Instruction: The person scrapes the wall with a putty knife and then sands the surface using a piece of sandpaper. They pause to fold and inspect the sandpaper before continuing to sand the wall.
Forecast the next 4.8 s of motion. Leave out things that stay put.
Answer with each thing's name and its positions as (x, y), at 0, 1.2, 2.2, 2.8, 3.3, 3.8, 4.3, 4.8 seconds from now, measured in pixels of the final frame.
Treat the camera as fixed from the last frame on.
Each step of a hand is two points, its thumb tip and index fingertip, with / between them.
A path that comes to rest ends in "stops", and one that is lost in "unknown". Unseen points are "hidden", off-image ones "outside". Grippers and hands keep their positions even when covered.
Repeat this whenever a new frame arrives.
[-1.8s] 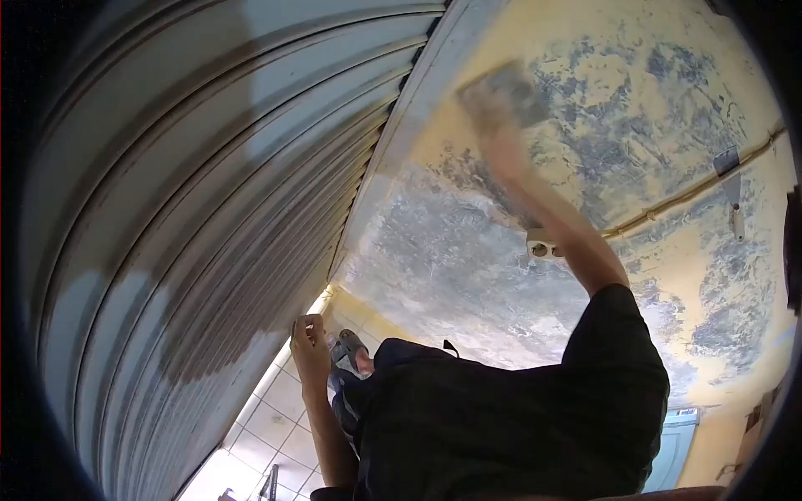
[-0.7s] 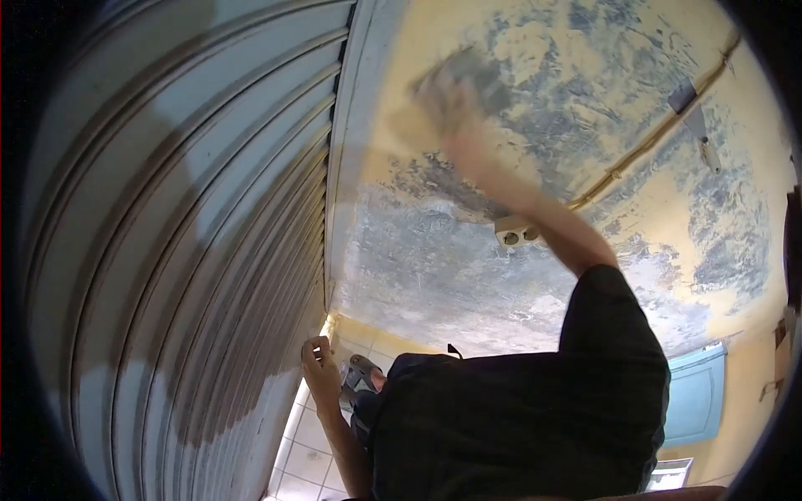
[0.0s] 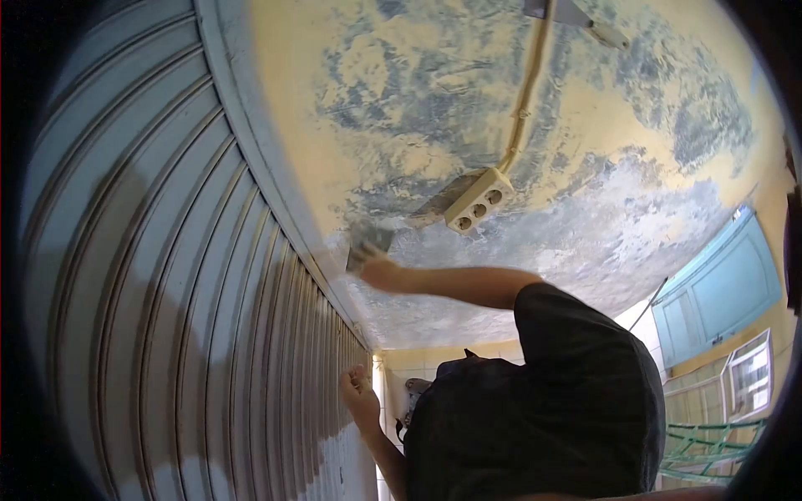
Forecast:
dark gray sandpaper sheet: (368, 247) (439, 343) (470, 299) (462, 302) (472, 304) (468, 306) (440, 304) (419, 310)
left hand: (360, 369)/(360, 373) (414, 321)/(410, 329) (453, 268)/(457, 277) (444, 278)/(437, 281) (446, 278)/(445, 281) (438, 284)/(434, 284) (423, 286)/(424, 284) (406, 289)/(404, 288)
right hand: (366, 274)/(349, 268) (435, 331)/(422, 324) (467, 288)/(452, 276) (460, 293)/(451, 275) (477, 298)/(458, 274) (468, 297)/(450, 284) (435, 330)/(432, 291) (428, 306)/(427, 293)

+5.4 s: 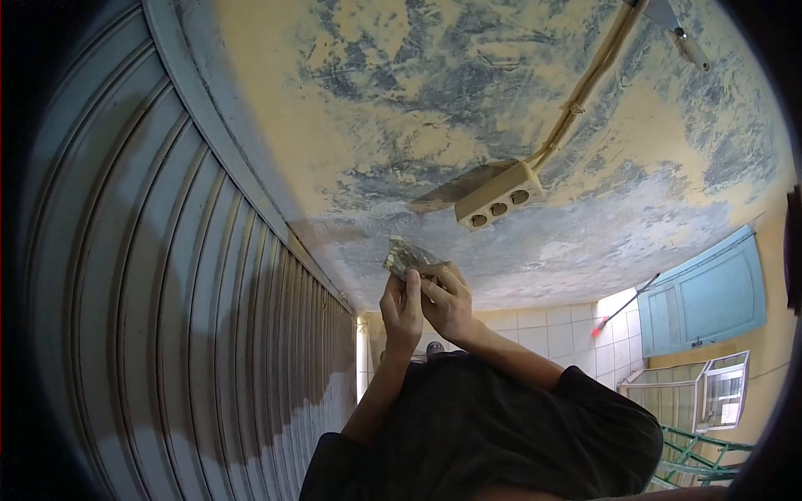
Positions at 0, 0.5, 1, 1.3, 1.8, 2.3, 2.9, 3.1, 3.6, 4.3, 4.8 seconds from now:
dark gray sandpaper sheet: (410, 261) (393, 257) (291, 98) (346, 166) (336, 151) (340, 155) (349, 181) (277, 105) (272, 119) (323, 156) (327, 150)
left hand: (417, 276)/(418, 267) (387, 265)/(400, 264) (336, 110)/(287, 86) (383, 158)/(347, 139) (372, 138)/(332, 125) (375, 148)/(338, 130) (378, 173)/(347, 157) (322, 99)/(281, 90) (311, 112)/(276, 103) (349, 143)/(314, 130) (359, 149)/(327, 124)
right hand: (417, 292)/(414, 276) (415, 300)/(411, 278) (432, 286)/(430, 267) (446, 283)/(447, 265) (454, 275)/(455, 259) (452, 269)/(453, 254) (531, 251)/(538, 237) (545, 243)/(550, 230) (545, 234)/(546, 222) stops

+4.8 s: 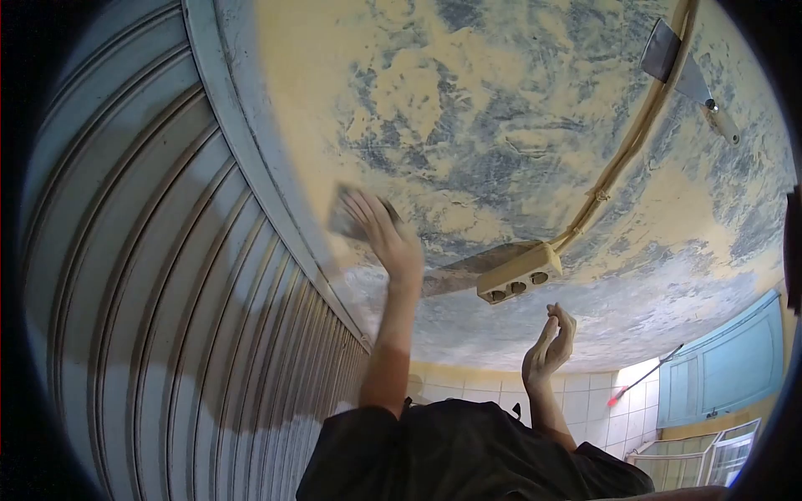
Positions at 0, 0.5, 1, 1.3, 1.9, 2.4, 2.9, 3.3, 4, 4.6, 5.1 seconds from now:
dark gray sandpaper sheet: (361, 214) (340, 201) (336, 190) (362, 218) (334, 201) (320, 178) (326, 171) (363, 215) (323, 177) (374, 238) (422, 326)
left hand: (391, 217)/(363, 191) (372, 205)/(338, 181) (371, 206)/(339, 173) (387, 222)/(359, 195) (366, 210)/(335, 179) (358, 189)/(325, 157) (365, 186)/(338, 149) (385, 218)/(363, 188) (357, 190)/(325, 156) (396, 243)/(379, 213) (383, 300)/(405, 309)
right hand: (555, 318)/(555, 306) (565, 323)/(567, 311) (556, 317)/(556, 304) (553, 324)/(554, 312) (564, 321)/(565, 308) (555, 318)/(555, 305) (570, 304)/(577, 289) (572, 297)/(587, 277) (576, 299)/(589, 281) (549, 316)/(560, 298) (447, 351)/(473, 304)

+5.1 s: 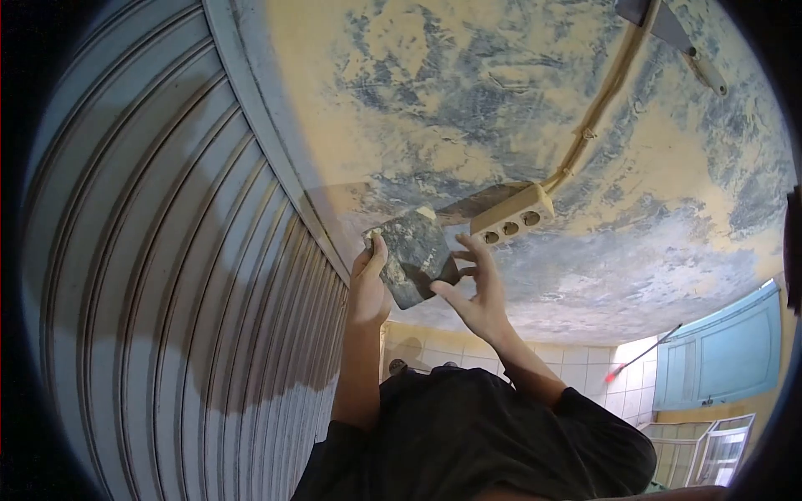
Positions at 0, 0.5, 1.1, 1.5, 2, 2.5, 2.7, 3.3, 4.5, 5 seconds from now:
dark gray sandpaper sheet: (412, 257) (421, 253) (416, 270) (417, 274) (412, 154) (394, 112) (382, 152) (383, 130) (385, 175) (382, 172)
left hand: (374, 229)/(395, 239) (410, 273)/(411, 266) (385, 259)/(356, 235) (407, 266)/(405, 260) (379, 216)/(351, 205) (384, 206)/(344, 192) (383, 209)/(344, 193) (382, 213)/(343, 193) (381, 217)/(343, 193) (354, 229)/(338, 199)
right hand: (437, 283)/(464, 236) (435, 278)/(453, 244) (440, 266)/(438, 253) (427, 272)/(425, 250) (406, 164)/(400, 135) (370, 148)/(356, 118) (374, 184)/(356, 165) (388, 169)/(365, 166) (384, 202)/(366, 190) (377, 200)/(365, 187)

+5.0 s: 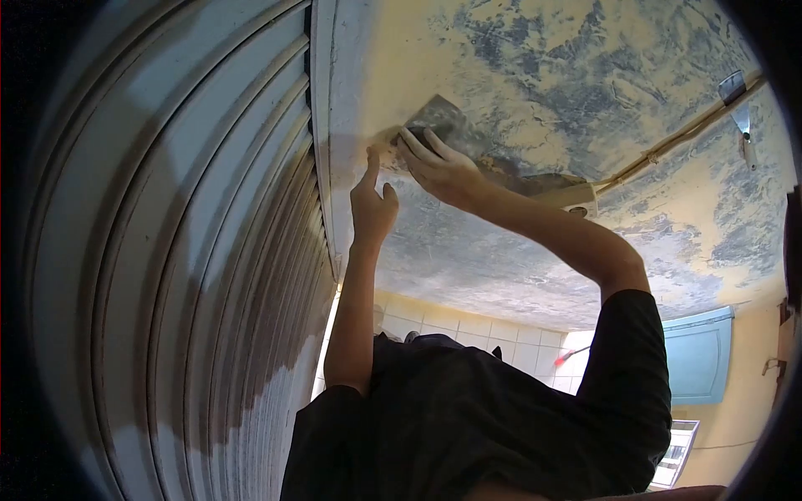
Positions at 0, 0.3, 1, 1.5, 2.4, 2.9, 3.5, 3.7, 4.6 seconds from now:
dark gray sandpaper sheet: (436, 129) (463, 91) (445, 95) (448, 85) (435, 133) (430, 126) (462, 81) (487, 56) (482, 64)
left hand: (388, 187)/(372, 149) (391, 182)/(372, 148) (391, 191)/(370, 156) (391, 196)/(369, 163) (400, 206)/(381, 174) (400, 210)/(379, 179) (396, 211)/(376, 179) (396, 211)/(374, 179) (390, 218)/(370, 187)
right hand: (423, 159)/(412, 142) (433, 129)/(413, 107) (427, 130)/(405, 114) (428, 129)/(407, 113) (426, 169)/(403, 155) (421, 159)/(404, 141) (429, 132)/(409, 106) (438, 100)/(429, 68) (455, 114)/(427, 94)

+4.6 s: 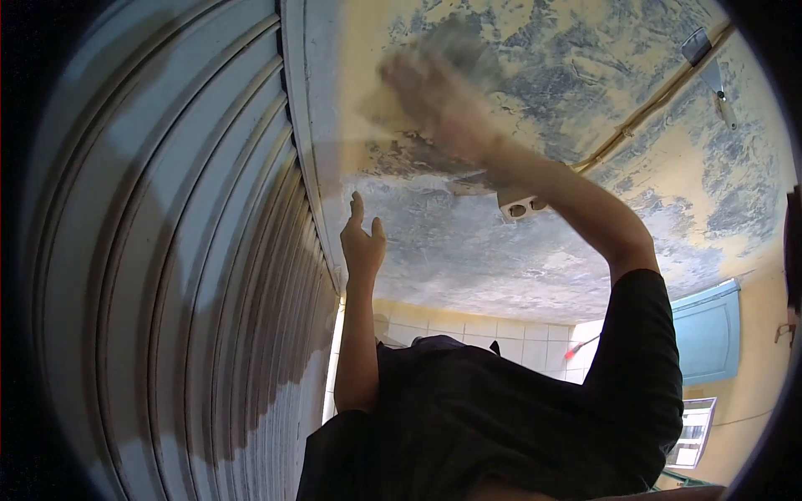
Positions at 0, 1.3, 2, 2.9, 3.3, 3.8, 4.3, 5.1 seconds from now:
dark gray sandpaper sheet: (445, 63) (413, 116) (405, 187) (433, 269) (411, 275) (412, 276) (426, 268) (408, 258)
left hand: (377, 221)/(355, 194) (375, 227)/(354, 200) (374, 239)/(356, 219) (421, 239)/(414, 234) (404, 250)/(394, 251) (405, 249)/(402, 244) (414, 248)/(398, 239) (390, 229)/(387, 236)
right hand: (425, 114)/(396, 98) (406, 155)/(377, 139) (389, 216)/(381, 202) (440, 257)/(430, 248) (418, 265)/(412, 256) (421, 269)/(416, 261) (431, 268)/(434, 248) (412, 249)/(422, 240)

